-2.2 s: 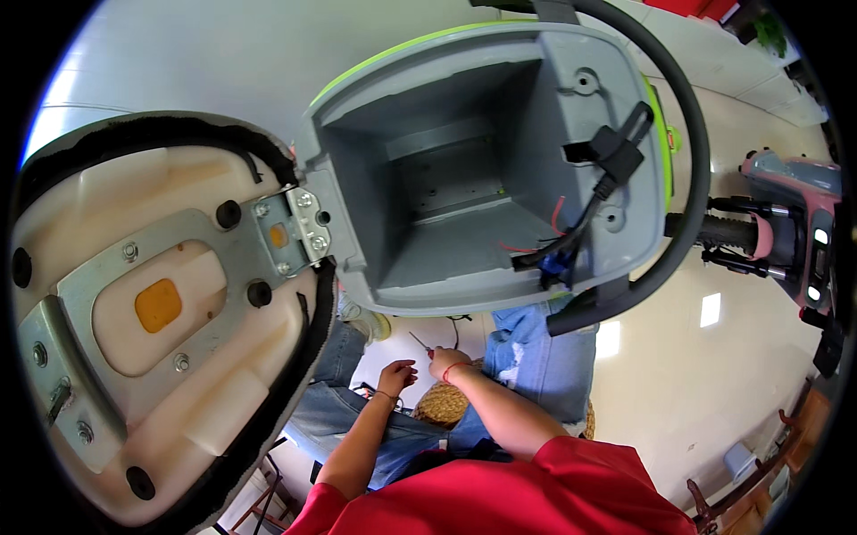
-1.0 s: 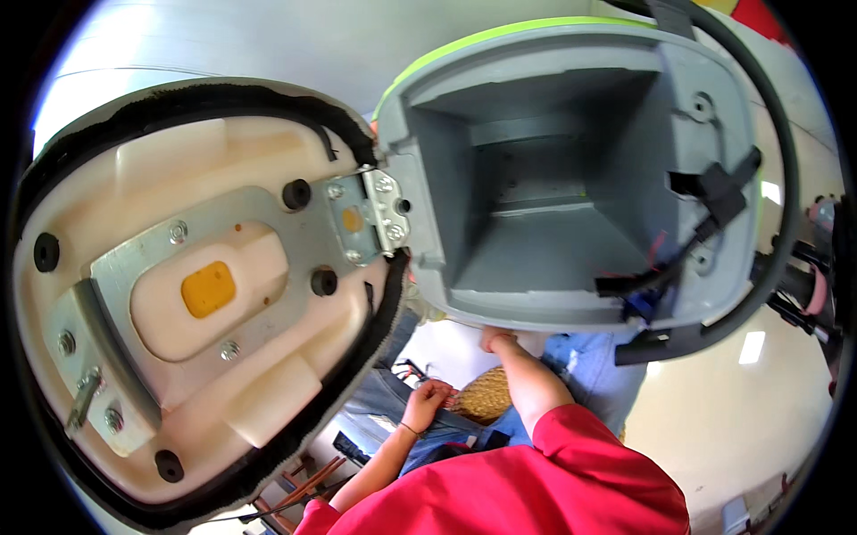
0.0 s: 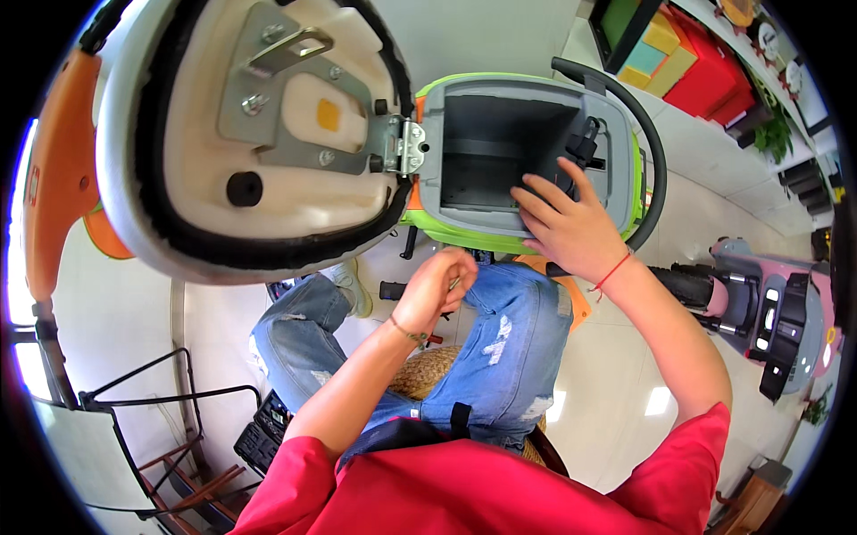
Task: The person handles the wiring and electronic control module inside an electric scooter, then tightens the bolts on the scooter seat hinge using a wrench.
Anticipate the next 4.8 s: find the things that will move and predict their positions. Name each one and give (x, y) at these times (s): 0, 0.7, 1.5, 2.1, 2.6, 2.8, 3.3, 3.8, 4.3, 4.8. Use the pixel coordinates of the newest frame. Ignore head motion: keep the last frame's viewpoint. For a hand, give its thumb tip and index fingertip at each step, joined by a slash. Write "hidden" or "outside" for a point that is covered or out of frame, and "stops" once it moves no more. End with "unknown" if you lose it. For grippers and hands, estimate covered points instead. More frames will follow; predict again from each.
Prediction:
left hand: (458, 257)/(470, 271) (474, 209)/(493, 238) (419, 319)/(437, 321) (382, 366)/(395, 362) (349, 403)/(362, 396) (354, 405)/(376, 413) (332, 401)/(348, 415) (342, 370)/(347, 374) (362, 397)/(365, 400) (403, 448)/(408, 449)
right hand: (535, 243)/(534, 214) (544, 237)/(538, 213) (420, 350)/(422, 339) (415, 378)/(414, 372) (379, 399)/(376, 389) (367, 411)/(368, 408) (339, 410)/(340, 403) (364, 366)/(366, 363) (371, 361)/(374, 363) (384, 345)/(397, 359)

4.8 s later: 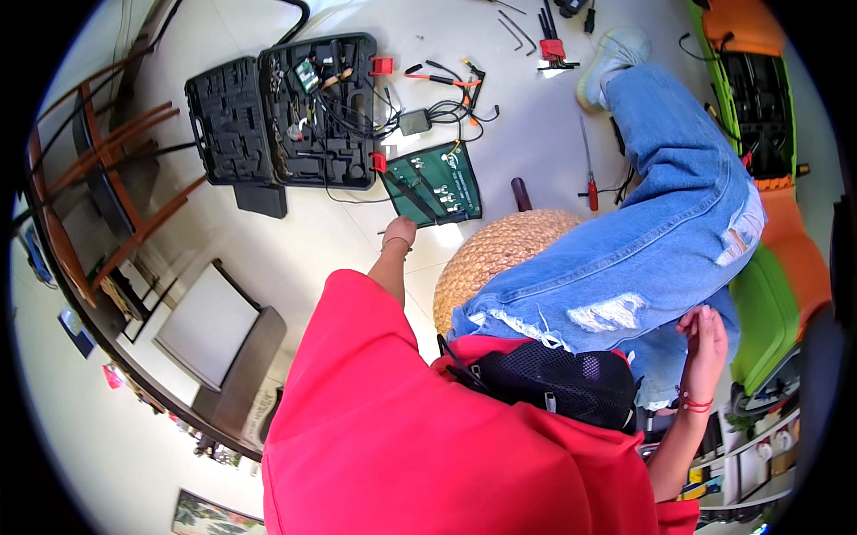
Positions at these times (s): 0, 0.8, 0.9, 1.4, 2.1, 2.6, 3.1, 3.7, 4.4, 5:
green wrench pouch: (433, 185) (438, 185) (437, 186) (435, 184) (448, 189) (463, 163) (454, 178) (428, 172) stops
silver wrench: hidden hidden hidden hidden (466, 213) (472, 184) (455, 192) (392, 203) (555, 269) (752, 373)
left hand: (410, 221)/(410, 223) (442, 194)/(439, 197) (443, 195)/(440, 200) (448, 196)/(446, 197) (451, 199)/(449, 199) (466, 177)/(467, 173) (442, 184)/(447, 184) (421, 180)/(419, 181) (451, 182)/(455, 191) unknown
right hand: (705, 309)/(691, 324) (724, 384)/(722, 379) (720, 386)/(718, 381) (709, 382)/(707, 377) (673, 353)/(671, 346) (657, 357)/(656, 350) (647, 346)/(647, 338) (642, 345)/(644, 338) (645, 349)/(652, 340) (722, 396)/(732, 385)

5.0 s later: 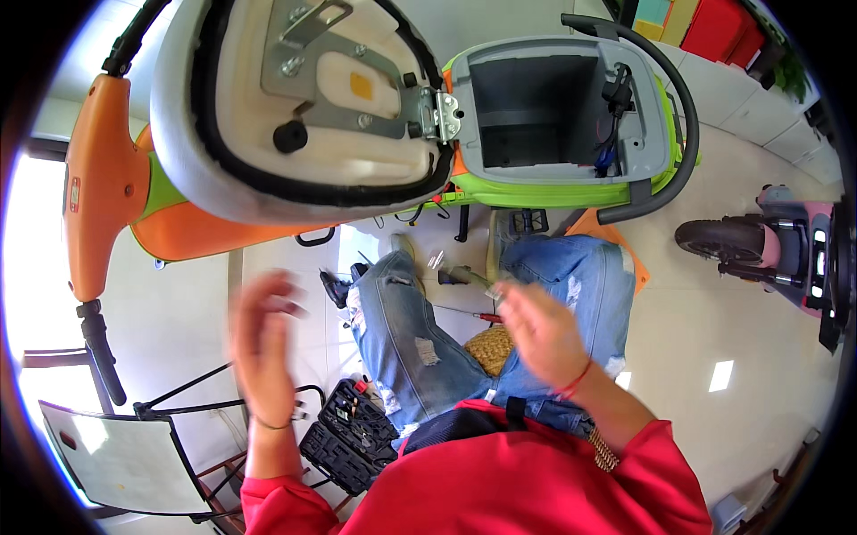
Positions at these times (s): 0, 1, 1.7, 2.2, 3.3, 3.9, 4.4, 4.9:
grey hinged scooter seat: (301, 100) (298, 112) (307, 112) (347, 157) stops
silver wrench: (466, 276) (479, 110) (483, 131) (465, 291) (436, 405) (451, 405) (419, 418) (419, 418)
left hand: (277, 315)/(281, 282) (197, 72)/(187, 51) (201, 61)/(205, 57) (227, 254)/(247, 211) (452, 400)/(451, 397) (468, 409)/(464, 401) (377, 423)/(376, 427) (377, 411)/(374, 409)
right hand: (505, 311)/(503, 291) (512, 102)/(507, 97) (511, 143)/(522, 145) (504, 300)/(509, 311) (415, 86)/(431, 65) outside unknown

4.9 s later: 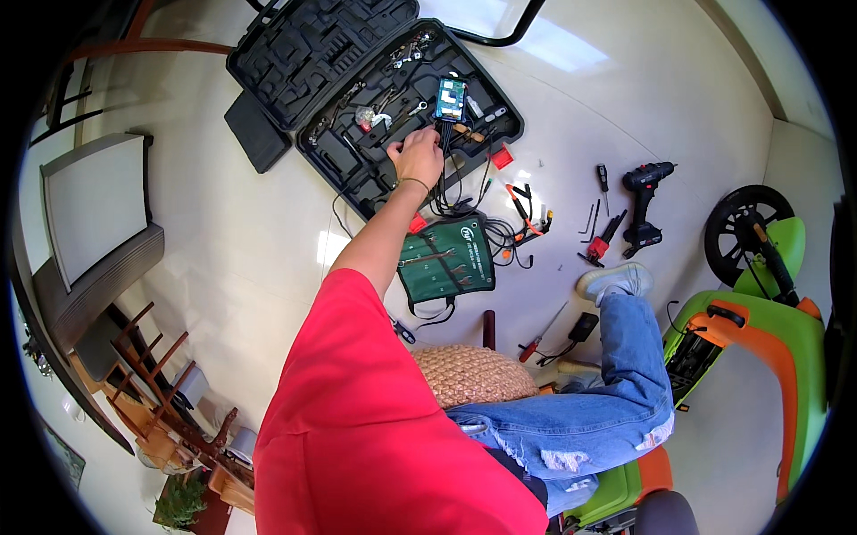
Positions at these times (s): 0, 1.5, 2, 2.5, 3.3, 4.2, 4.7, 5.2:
grey hinged scooter seat: (666, 515) (666, 515) (666, 515) (666, 515) (709, 505) (712, 498) (708, 500) (692, 506)
silver combination wrench: (408, 116) (652, 492) outside (620, 520) (646, 495) (651, 487) (639, 485) (638, 497)
left hand: (433, 146)/(435, 139) (632, 479)/(648, 467) outside unknown
right hand: outside outside outside/(582, 529) (610, 527)/(613, 519) (640, 502)/(636, 496) (649, 492)/(645, 491) (631, 490)/(621, 487) (634, 506)/(632, 503)

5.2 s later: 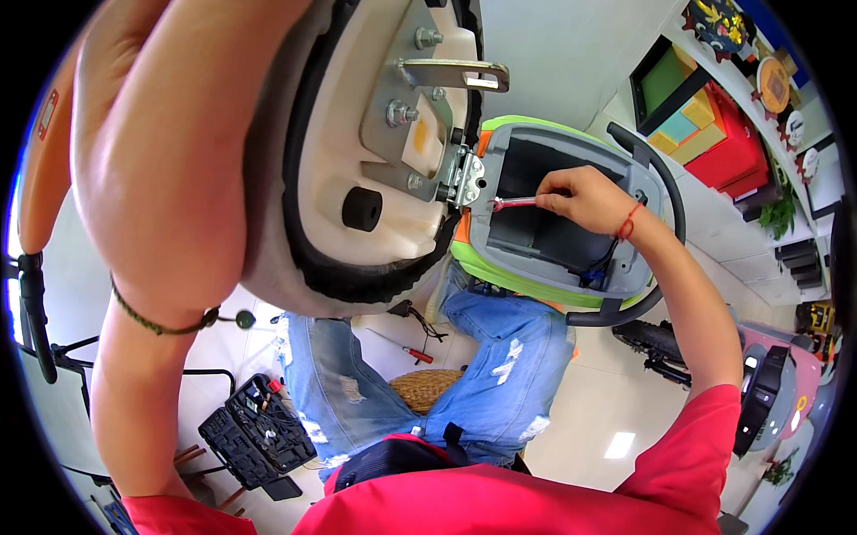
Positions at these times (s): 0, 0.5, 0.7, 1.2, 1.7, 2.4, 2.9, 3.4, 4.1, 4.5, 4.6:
grey hinged scooter seat: (355, 154) (362, 163) (355, 168) (342, 173) (356, 160) (378, 177) (363, 153) (366, 159) (368, 160) (375, 162) (379, 163)
silver combination wrench: (520, 202) (504, 181) (503, 178) (498, 182) (493, 219) (499, 214) (491, 166) (506, 213) (494, 224) (492, 219) (500, 205)
left hand: (238, 10)/outside (242, 2)/outside (238, 13)/outside (234, 8)/outside outside outside outside outside outside outside outside
right hand: (540, 199)/(544, 201) (522, 172)/(520, 173) (520, 168)/(519, 170) (515, 177)/(514, 180) (503, 236)/(508, 237) (503, 237)/(508, 241) (507, 162)/(513, 150) (532, 231)/(523, 211) (503, 238)/(503, 217) (503, 232)/(496, 209) (516, 219)/(504, 200)

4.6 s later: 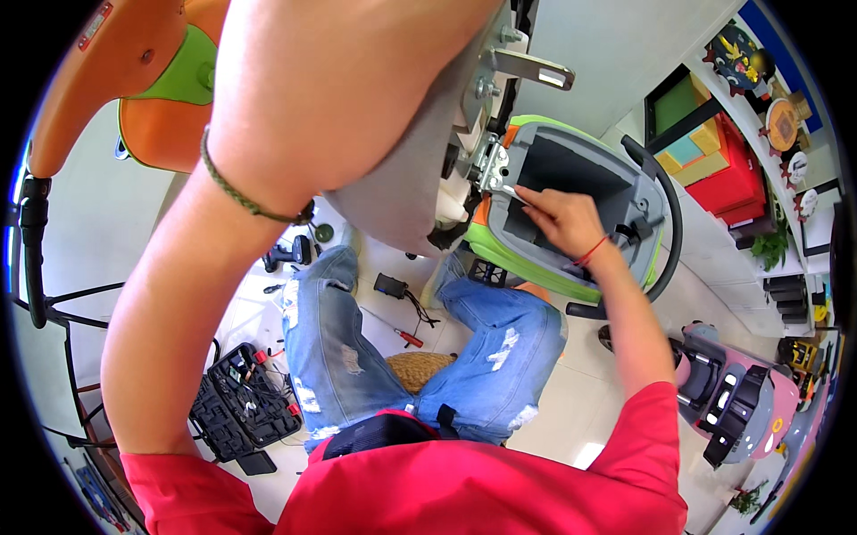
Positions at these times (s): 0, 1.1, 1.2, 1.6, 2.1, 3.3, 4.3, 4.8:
grey hinged scooter seat: (428, 134) (423, 125) (417, 129) (419, 128) (418, 120) (407, 121) (412, 138) (400, 127)
silver combination wrench: (517, 195) (520, 157) (538, 174) (521, 193) (518, 168) (516, 171) (531, 193) (522, 173)
right hand: (530, 210)/(521, 192) (534, 153)/(546, 154) (548, 184)/(554, 197) (535, 198)/(531, 213) (533, 158)/(534, 160) (526, 158)/(532, 161) (553, 203)/(551, 207) (541, 171)/(545, 179)

